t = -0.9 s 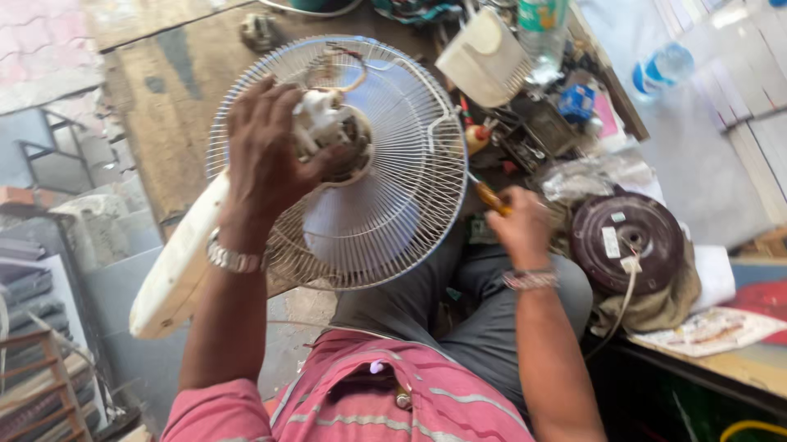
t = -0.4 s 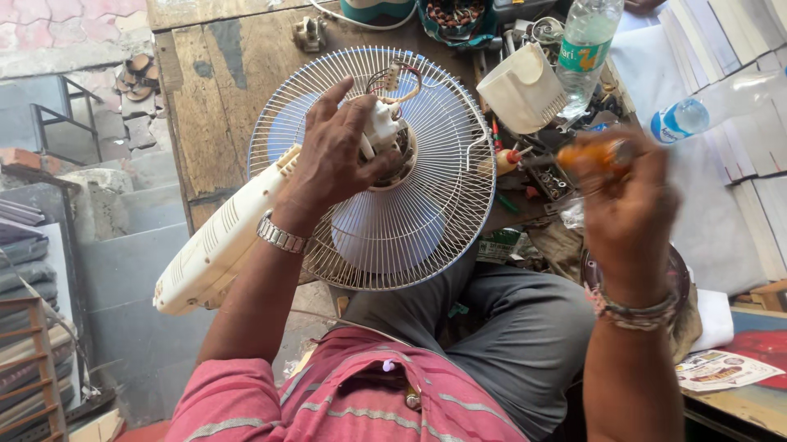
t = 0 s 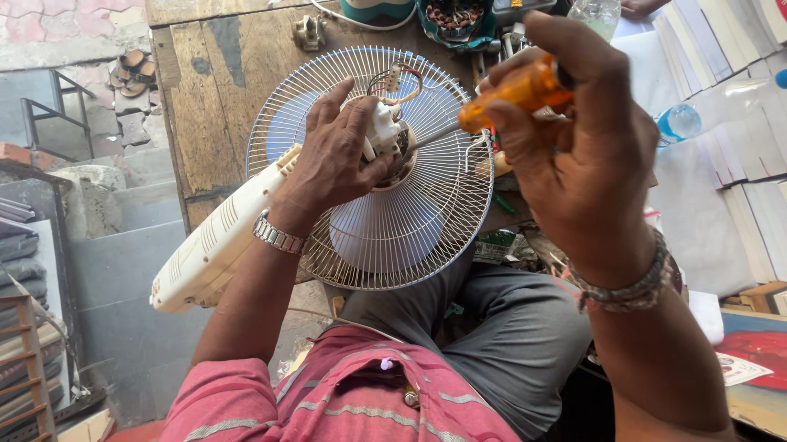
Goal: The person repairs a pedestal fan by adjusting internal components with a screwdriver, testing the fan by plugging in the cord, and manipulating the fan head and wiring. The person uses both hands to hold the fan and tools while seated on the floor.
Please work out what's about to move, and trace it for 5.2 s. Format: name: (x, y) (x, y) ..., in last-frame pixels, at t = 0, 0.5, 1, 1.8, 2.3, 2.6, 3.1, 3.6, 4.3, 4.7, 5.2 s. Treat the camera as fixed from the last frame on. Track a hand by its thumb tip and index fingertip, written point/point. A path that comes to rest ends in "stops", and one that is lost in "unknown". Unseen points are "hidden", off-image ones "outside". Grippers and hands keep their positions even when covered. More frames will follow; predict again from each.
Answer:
orange-handled screwdriver: (482, 113) (463, 99) (431, 74) (441, 70) (438, 75) (436, 77) (442, 84) (455, 99) (579, 241) (534, 230) (484, 221)
left hand: (391, 161)/(374, 98) (387, 162)/(377, 102) (380, 167)/(376, 99) (381, 168)/(379, 102) (382, 164)/(379, 99) (383, 165)/(382, 99) (380, 164)/(381, 96) (380, 161)/(379, 95) (325, 186)/(302, 131) (294, 194)/(277, 162) (284, 195)/(269, 162)
right hand: (492, 110)/(543, 46) (464, 89)/(497, 29) (409, 100)/outside (419, 90)/(435, 8) (429, 97)/(444, 16) (404, 97)/(441, 3) (422, 104)/(453, 24) (435, 112)/(461, 38) (580, 245)/(614, 226) (534, 238)/(555, 236) (482, 241)/(475, 222)

